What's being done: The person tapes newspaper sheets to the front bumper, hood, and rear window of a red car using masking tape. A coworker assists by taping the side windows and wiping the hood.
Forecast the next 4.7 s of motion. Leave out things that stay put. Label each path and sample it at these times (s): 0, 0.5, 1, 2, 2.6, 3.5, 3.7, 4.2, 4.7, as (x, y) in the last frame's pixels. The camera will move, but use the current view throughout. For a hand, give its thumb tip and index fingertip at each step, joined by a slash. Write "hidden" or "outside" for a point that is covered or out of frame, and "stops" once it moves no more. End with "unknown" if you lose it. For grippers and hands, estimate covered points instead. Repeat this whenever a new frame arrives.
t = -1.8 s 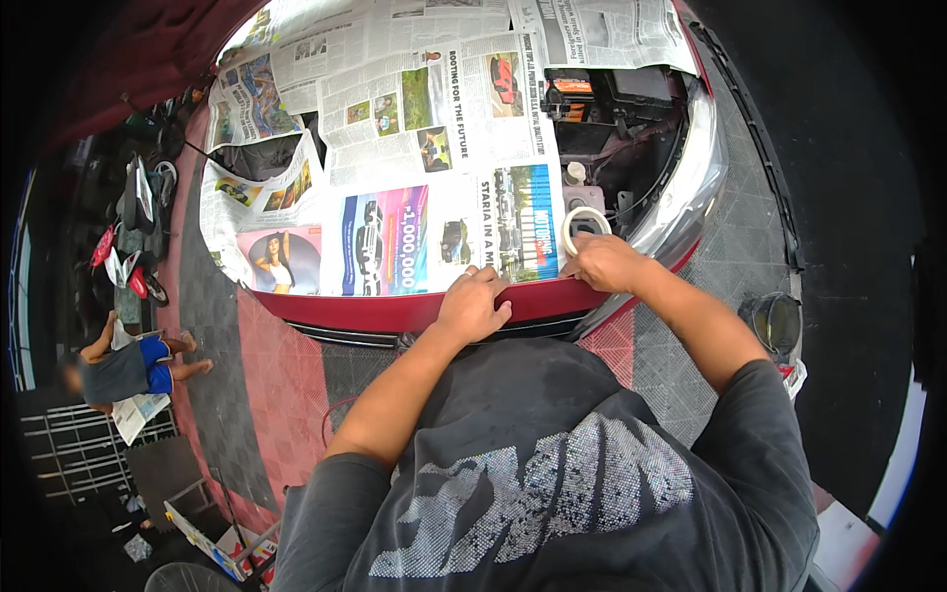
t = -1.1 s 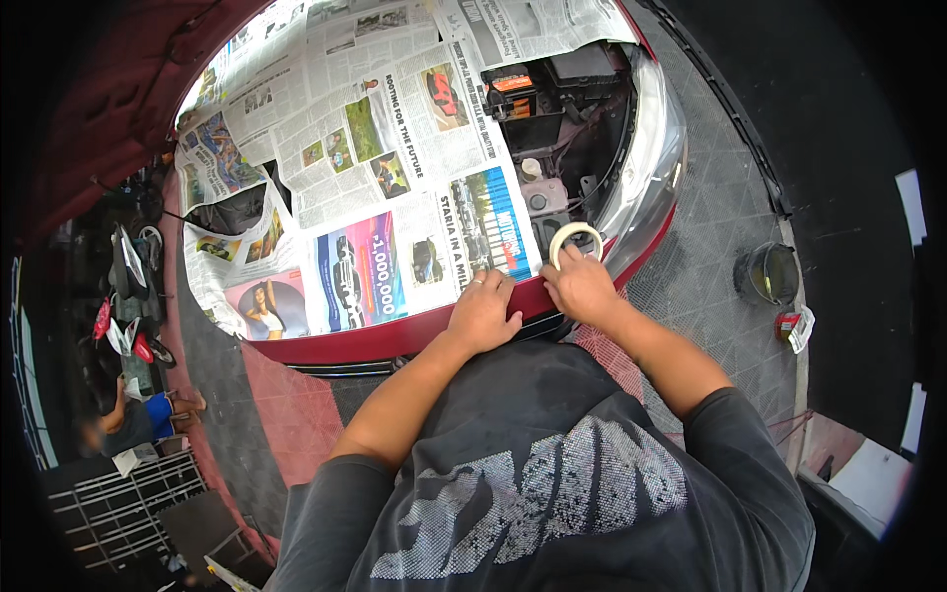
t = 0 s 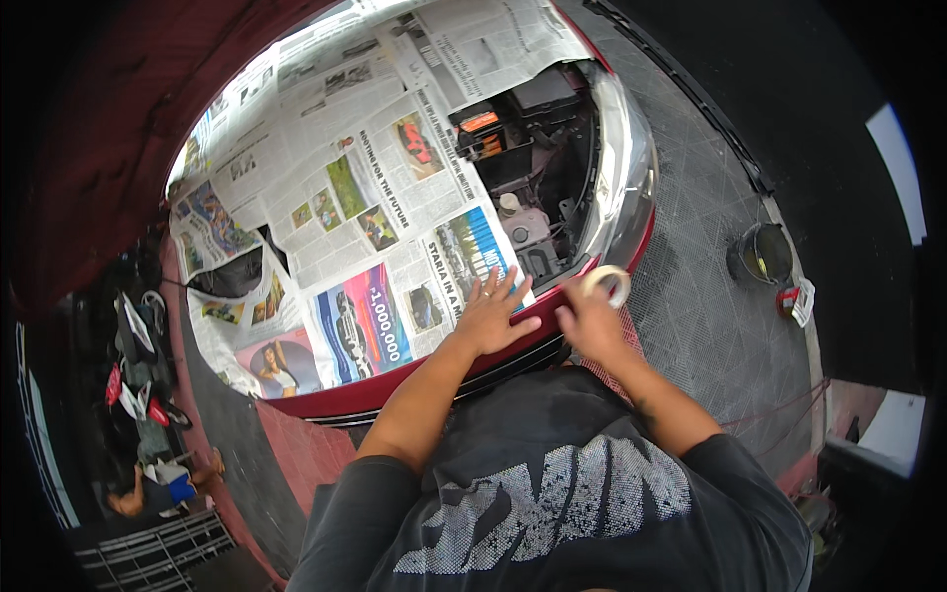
roll of cream masking tape: (605, 287) (647, 289) (473, 327) (368, 333) (295, 378) (331, 334) (322, 318) (300, 276) (275, 216)
Lifestyle newspaper sheet with pink photo: (252, 326) (252, 326) (252, 326) (252, 326) (252, 326) (252, 326) (252, 326) (252, 326) (272, 329)
short strip of masking tape: hidden hidden hidden hidden hidden (314, 351) (276, 351) (287, 272) hidden
left hand: (536, 325)/(525, 277) (432, 367)/(405, 344) (443, 350)/(434, 338) (343, 367)/(323, 343) (275, 382)/(279, 364) (299, 361)/(297, 364) (277, 356)/(274, 354) (264, 305)/(242, 288) (287, 253)/(288, 247)
right hand: (563, 313)/(564, 282) (602, 307)/(601, 272) (492, 351)/(452, 281) (380, 358)/(363, 285) (327, 396)/(276, 395) (323, 323)/(317, 306) (366, 225)/(376, 208) (290, 274)/(295, 279) (286, 243)/(251, 230)

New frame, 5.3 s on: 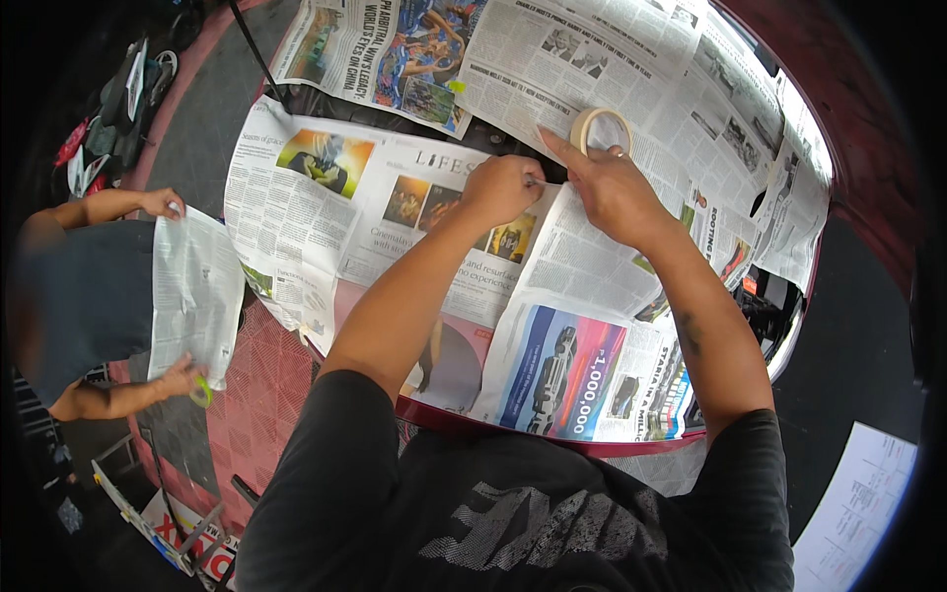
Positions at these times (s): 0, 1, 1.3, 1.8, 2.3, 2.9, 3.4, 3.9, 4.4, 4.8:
roll of cream masking tape: (601, 136) (547, 351) (532, 342) (533, 338) (537, 326) (536, 323) (597, 459) (624, 467) (654, 456) (648, 446)
Lifestyle newspaper sheet with pink photo: (377, 237) (361, 227) stops
short strip of masking tape: hidden (503, 376) (483, 367) hidden hidden hidden hidden hidden hidden hidden
left hand: (536, 190)/(536, 183) (476, 389)/(494, 357) (473, 387)/(486, 356) (479, 399)/(479, 368) (487, 417)/(480, 390) (492, 423)/(496, 389) (522, 425)/(535, 385) (534, 452)/(546, 412) (568, 481)/(568, 449) (526, 523)/(507, 502)
right hand: (581, 184)/(540, 134) (508, 389)/(512, 380) (486, 375)/(489, 364) (488, 372)/(494, 367) (486, 360)/(503, 349) (495, 355)/(500, 327) (586, 460)/(616, 437) (618, 474)/(645, 459) (670, 466)/(678, 446) (669, 451)/(674, 428)

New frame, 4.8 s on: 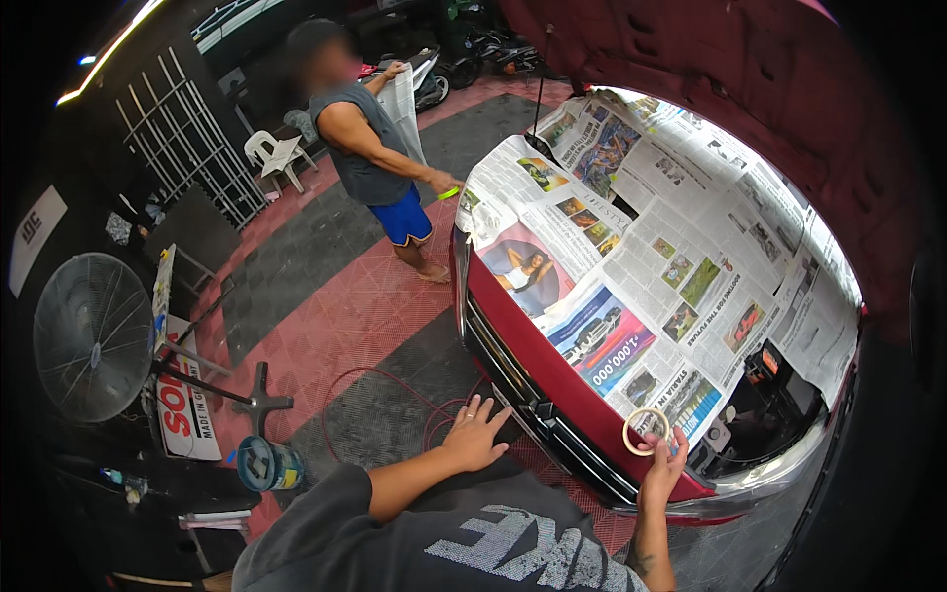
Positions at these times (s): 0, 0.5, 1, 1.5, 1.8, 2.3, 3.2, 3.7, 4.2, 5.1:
roll of cream masking tape: (645, 431) (575, 407) (416, 342) (409, 253) (467, 156) (433, 155) (371, 156) (361, 171) (353, 168) (485, 140)
short strip of masking tape: hidden hidden hidden hidden hidden hidden hidden hidden (353, 169) (470, 136)
left hand: (505, 446)/(509, 407) (460, 401)/(465, 363) (311, 371)/(301, 356) (328, 343)/(321, 331) (306, 285)/(304, 281) (324, 243)/(327, 244) (357, 160)/(365, 146) (353, 173)/(356, 168) (356, 178)/(357, 176) (458, 139)/(465, 138)
right hand: (663, 440)/(674, 427) (591, 411)/(601, 406) (418, 318)/(417, 321) (416, 227)/(415, 230) (468, 135)/(475, 136) (390, 219)/(402, 215) (358, 166)/(364, 160) (348, 178)/(355, 175) (348, 170)/(360, 161) (472, 136)/(472, 140)

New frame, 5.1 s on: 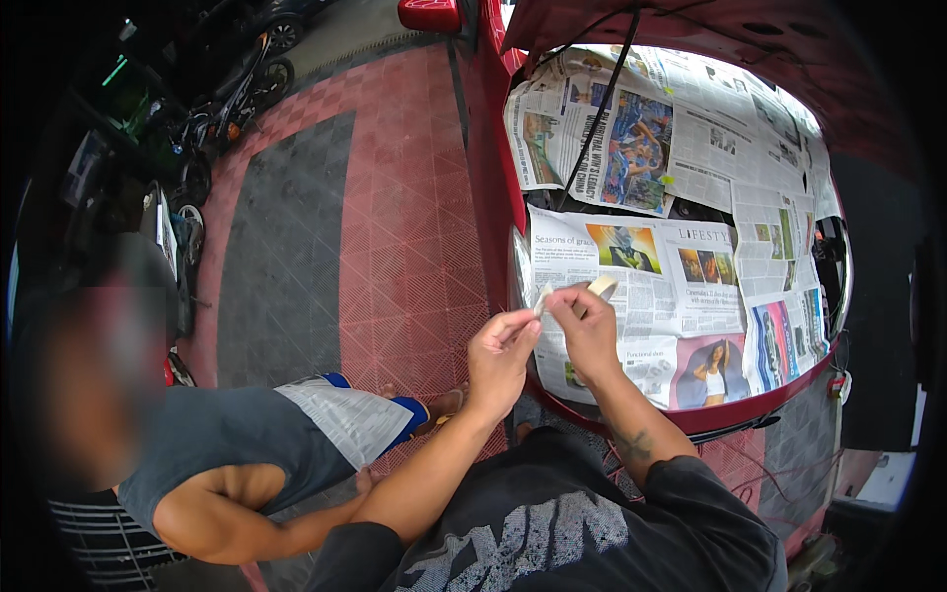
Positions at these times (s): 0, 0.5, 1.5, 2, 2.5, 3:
roll of cream masking tape: (599, 290) (609, 226) (582, 222) (572, 210) (574, 200) hidden
left hand: (536, 328)/(531, 310) (571, 309)/(554, 265) (567, 292)/(546, 250) (566, 293)/(547, 250) (566, 291)/(548, 249) (518, 417)/(508, 385)
right hand: (551, 298)/(549, 301) (546, 240)/(567, 196) (536, 240)/(539, 236) (536, 231)/(547, 216) (535, 220)/(554, 200) (669, 370)/(671, 366)

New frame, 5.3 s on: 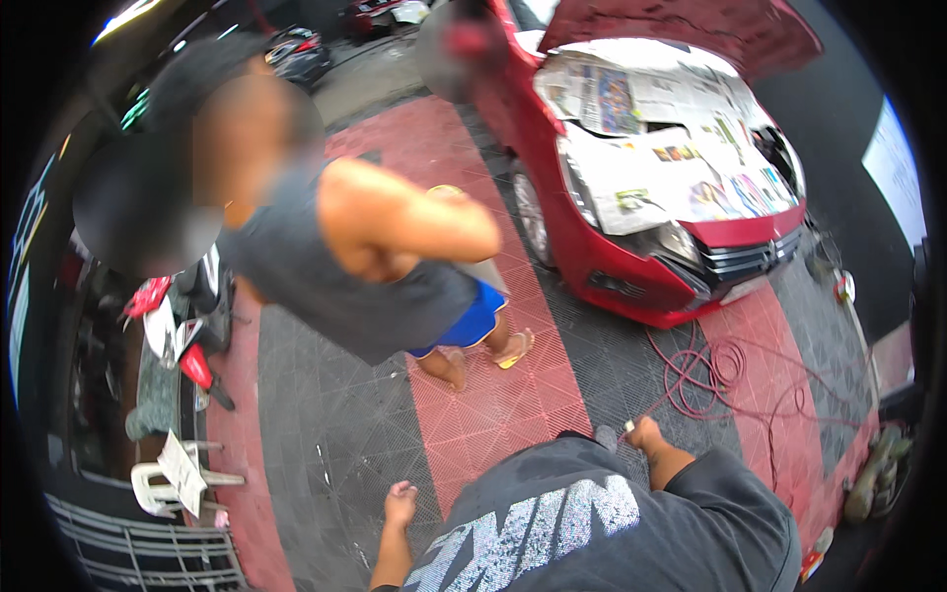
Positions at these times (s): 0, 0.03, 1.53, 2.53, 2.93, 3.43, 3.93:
roll of cream masking tape: (630, 428) (617, 434) (280, 368) (202, 415) (186, 444) (170, 478) (135, 461)
large black-and-white newspaper sheet: hidden hidden (155, 456) (156, 457) (169, 459) (138, 449) (122, 453)
left hand: (416, 489)/(409, 484) (406, 489)/(399, 485) (264, 517)/(268, 517) (186, 493)/(193, 493) (197, 495)/(203, 495) (145, 448)/(149, 452) (146, 475)/(147, 471)
right hand: (621, 438)/(631, 426) (611, 443)/(620, 432) (275, 374)/(275, 374) (202, 410)/(204, 410) (202, 486)/(204, 488) (168, 482)/(172, 483) (130, 461)/(135, 455)

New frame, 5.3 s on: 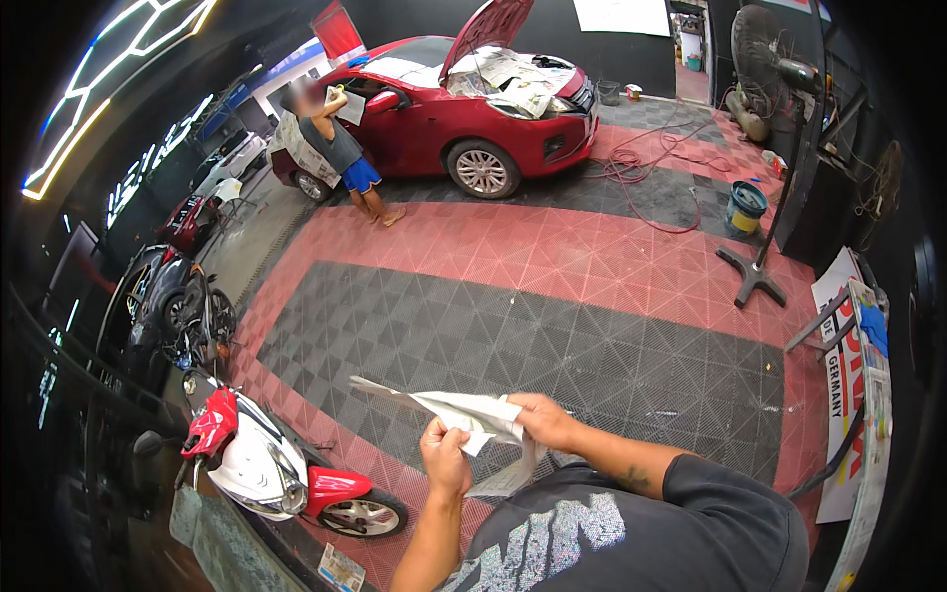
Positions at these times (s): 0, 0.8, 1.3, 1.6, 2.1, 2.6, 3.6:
roll of cream masking tape: (507, 401) hidden hidden hidden hidden (473, 288) (347, 150)
large black-and-white newspaper sheet: (459, 414) (419, 361) (419, 435) (416, 482) (378, 479) (347, 360) (340, 145)
left hand: (463, 433)/(457, 427) (296, 429)/(287, 417) (354, 525)/(347, 499) (360, 556)/(342, 528) (304, 525)/(301, 523) (306, 401)/(305, 406) (347, 175)/(352, 174)
right hand: (502, 415)/(494, 420) (541, 248)/(540, 258) (528, 319)/(535, 334) (529, 329)/(538, 341) (512, 365)/(523, 369) (461, 297)/(470, 303) (333, 164)/(338, 160)

